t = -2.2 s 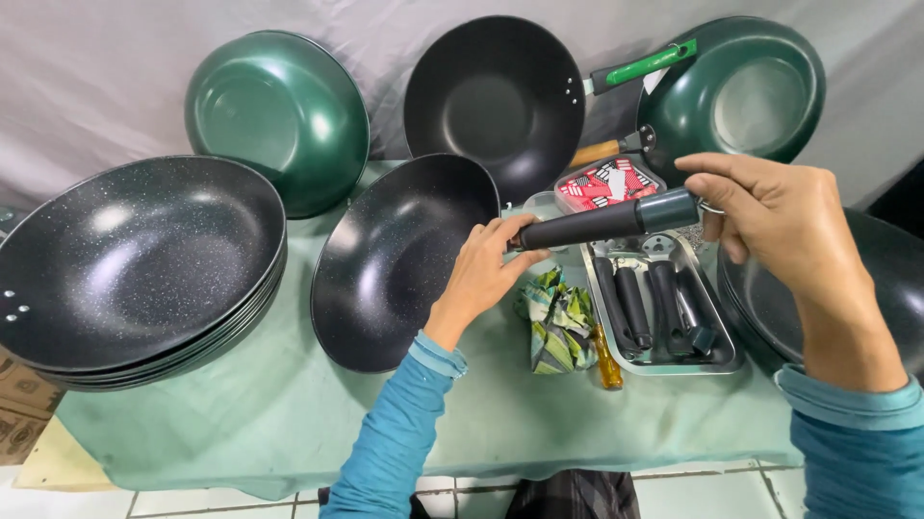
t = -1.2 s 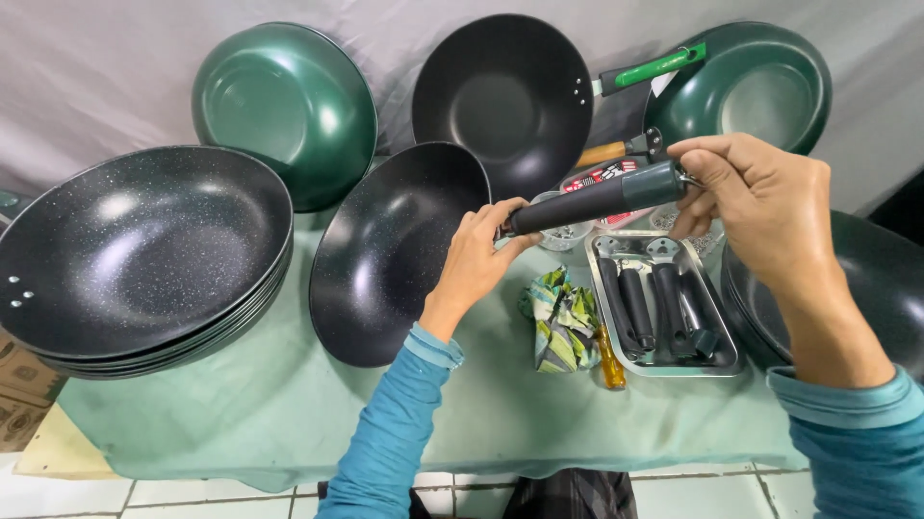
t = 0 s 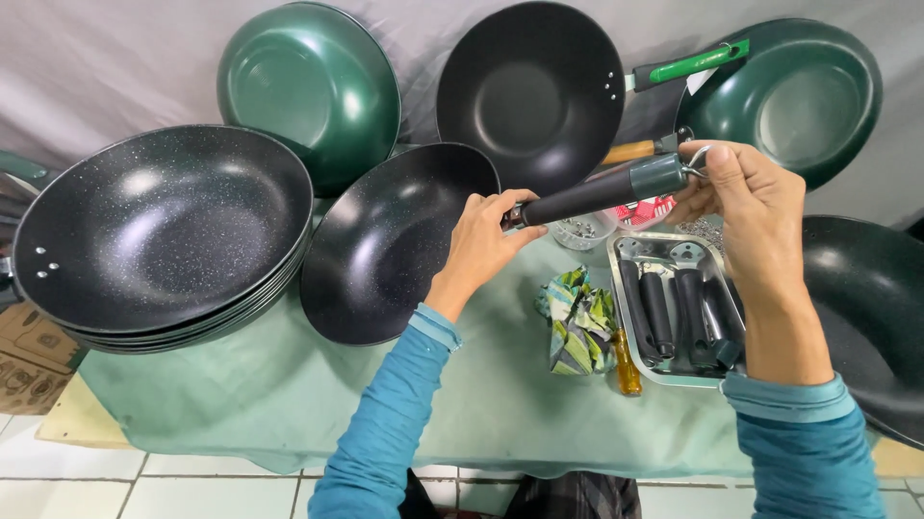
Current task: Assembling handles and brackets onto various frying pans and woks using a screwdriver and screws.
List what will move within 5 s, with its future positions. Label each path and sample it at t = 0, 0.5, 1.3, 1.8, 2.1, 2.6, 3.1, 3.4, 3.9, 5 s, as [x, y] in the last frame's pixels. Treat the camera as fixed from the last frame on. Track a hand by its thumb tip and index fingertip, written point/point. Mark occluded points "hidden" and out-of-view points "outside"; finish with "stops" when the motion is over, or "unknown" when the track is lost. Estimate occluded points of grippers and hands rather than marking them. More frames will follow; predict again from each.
left hand: [544, 231]/[537, 202] [663, 203]/[656, 150] [655, 204]/[653, 153] [656, 208]/[649, 161] [656, 215]/[647, 167] [658, 217]/[645, 173] [659, 219]/[646, 179] [657, 218]/[646, 177] [660, 226]/[645, 180] [660, 227]/[646, 186]
right hand: [710, 144]/[680, 155] [711, 145]/[678, 155] [700, 176]/[699, 141] [691, 165]/[724, 176] [691, 141]/[735, 204] [703, 189]/[696, 169] [694, 162]/[727, 212] [723, 191]/[693, 163] [691, 183]/[716, 216] [696, 167]/[704, 218]

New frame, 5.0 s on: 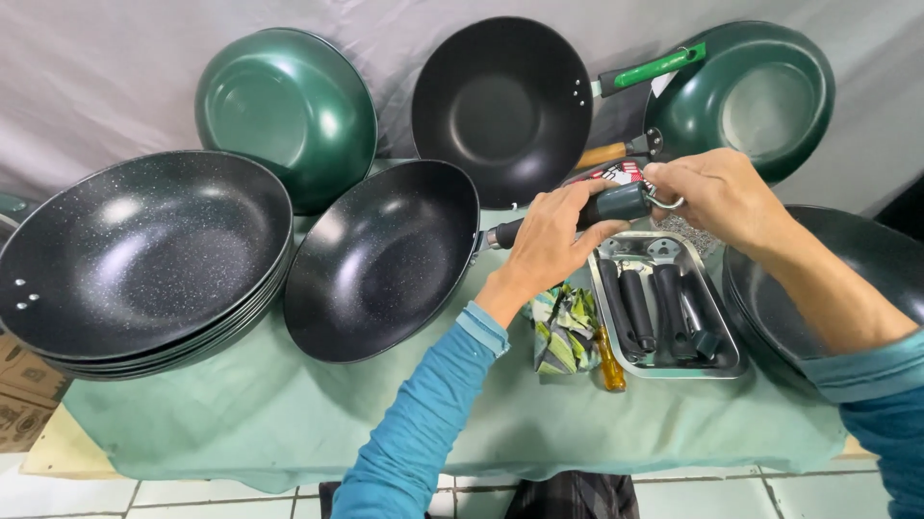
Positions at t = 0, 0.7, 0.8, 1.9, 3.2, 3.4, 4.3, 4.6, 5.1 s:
left hand: [622, 225]/[607, 187] [619, 220]/[605, 178] [620, 221]/[604, 179] [625, 228]/[612, 191] [629, 230]/[614, 193] [628, 232]/[613, 192] [632, 241]/[618, 205] [629, 234]/[616, 198] [635, 244]/[621, 206]
right hand: [650, 166]/[663, 214] [660, 183]/[665, 186] [656, 171]/[676, 200] [654, 175]/[672, 221] [657, 192]/[667, 188] [670, 213]/[657, 182] [653, 199]/[680, 235] [668, 228]/[655, 182] [670, 224]/[675, 218]

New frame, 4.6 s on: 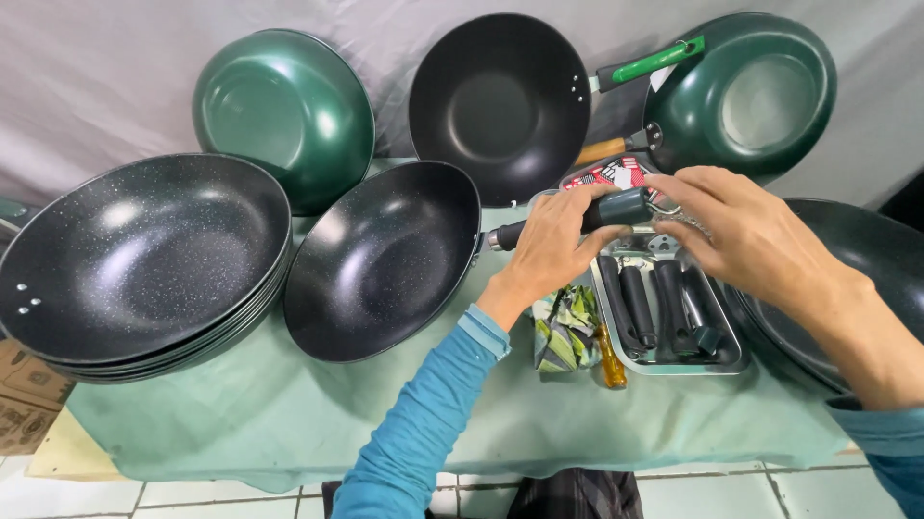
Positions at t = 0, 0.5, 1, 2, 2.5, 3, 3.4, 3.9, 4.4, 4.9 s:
black speckled wok with black handle: [384, 259] [385, 259] [386, 261] [385, 259] [386, 259] [389, 264] [390, 261] [390, 262] [397, 265] [400, 269]
left hand: [625, 229]/[612, 193] [631, 239]/[618, 200] [635, 251]/[617, 206] [624, 237]/[626, 201] [622, 242]/[628, 207] [629, 248]/[625, 214] [628, 248]/[626, 213] [629, 247]/[628, 208] [620, 281]/[627, 248] [623, 299]/[630, 274]
right hand: [664, 222]/[651, 177] [667, 219]/[671, 212] [656, 201]/[693, 240] [679, 232]/[657, 195] [668, 226]/[667, 214] [665, 217]/[672, 228] [665, 207]/[670, 246] [664, 202]/[669, 242] [672, 246]/[679, 283] [659, 282]/[671, 311]

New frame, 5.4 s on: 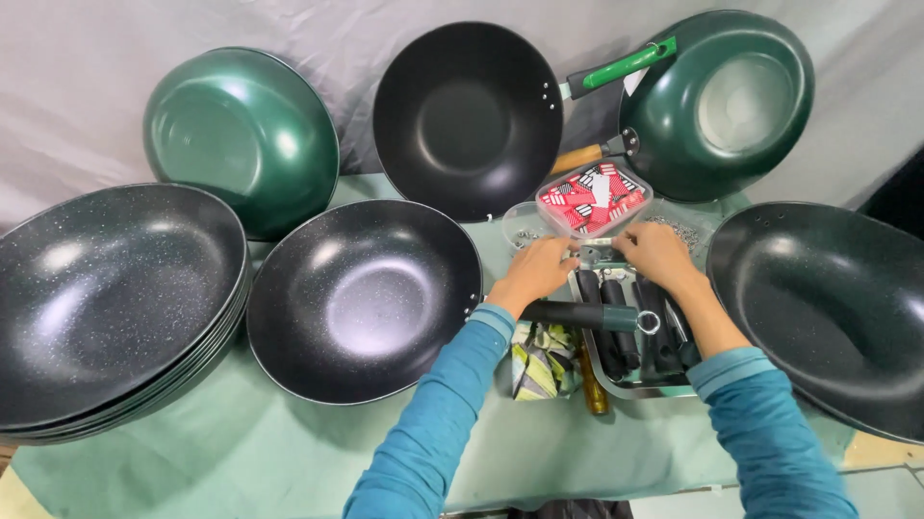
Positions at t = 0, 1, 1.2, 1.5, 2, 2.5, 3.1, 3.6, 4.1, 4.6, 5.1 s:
red striped paper tag: hidden hidden hidden [573, 204] [576, 235] [554, 263] [562, 293] [559, 305] stops
left hand: [578, 258]/[579, 247] [554, 216]/[561, 209] [556, 203]/[560, 191] [573, 200]/[570, 196] [583, 225]/[578, 216] [556, 252]/[555, 244] [560, 283]/[561, 274] [560, 293]/[561, 284] [559, 295]/[559, 287] stops
right hand: [615, 241]/[619, 246] [587, 196]/[589, 193] [602, 187]/[593, 189] [593, 202]/[584, 202] [606, 260]/[607, 257] [611, 268]/[613, 263] [605, 273]/[606, 268] [611, 270]/[615, 264] [622, 265]/[620, 262] [626, 261]/[618, 261] [626, 259]/[629, 257]

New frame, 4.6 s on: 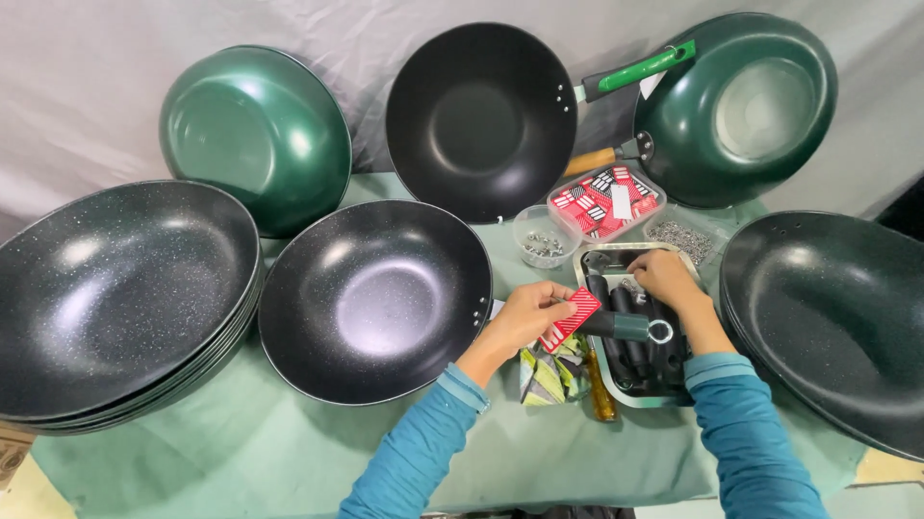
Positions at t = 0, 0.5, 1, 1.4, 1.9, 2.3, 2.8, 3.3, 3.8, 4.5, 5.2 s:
red striped paper tag: [572, 319] [566, 316] [563, 319] [554, 333] [522, 390] [508, 432] [509, 433] [504, 436] [499, 434] [481, 447] [495, 449]
thin tag string loop: hidden hidden hidden [625, 262] [560, 363] [532, 397] [522, 401] [517, 413] [510, 414] [501, 415] [504, 419]
left hand: [574, 308]/[575, 300] [568, 307]/[569, 299] [566, 310]/[567, 302] [557, 323]/[558, 315] [524, 377]/[530, 366] [502, 409]/[515, 403] [505, 414]/[513, 413] [504, 416]/[511, 414] [504, 415]/[509, 414] [494, 413]/[512, 413] [505, 422]/[506, 427]
right hand: [638, 268]/[630, 269] [638, 267]/[641, 264] [623, 282]/[630, 284] [629, 253]/[631, 251] [577, 354]/[575, 350] [548, 388]/[547, 384] [534, 401]/[541, 390] [515, 419]/[513, 404] [503, 421]/[498, 404] [507, 423]/[509, 405] [502, 427]/[502, 412]

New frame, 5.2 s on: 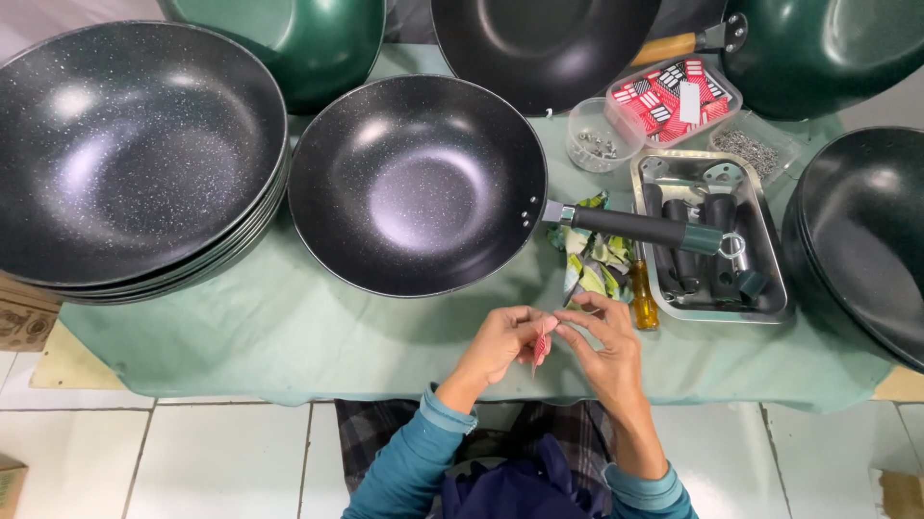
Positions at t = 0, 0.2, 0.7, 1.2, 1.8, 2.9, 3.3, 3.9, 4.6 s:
red striped paper tag: [541, 346] [540, 347] [542, 331] [555, 347] [554, 344] [564, 328] [579, 317] [635, 318] [711, 280]
thin tag string loop: [556, 319] [559, 319] [566, 308] hidden hidden [574, 333] [596, 316] [656, 302] [718, 262]
left hand: [555, 321]/[553, 327] [552, 320]/[552, 325] [538, 317]/[538, 303] [558, 326]/[557, 309] [561, 326]/[561, 306] [560, 322]/[560, 325] [575, 306]/[574, 310] [641, 301]/[646, 285] [706, 266]/[733, 236]
right hand: [557, 326]/[559, 312] [559, 326]/[563, 319] [589, 316]/[585, 314] [580, 322]/[574, 320] [577, 323]/[569, 326] [573, 335]/[572, 330] [611, 327]/[610, 320] [679, 298]/[689, 285] [725, 259]/[739, 250]

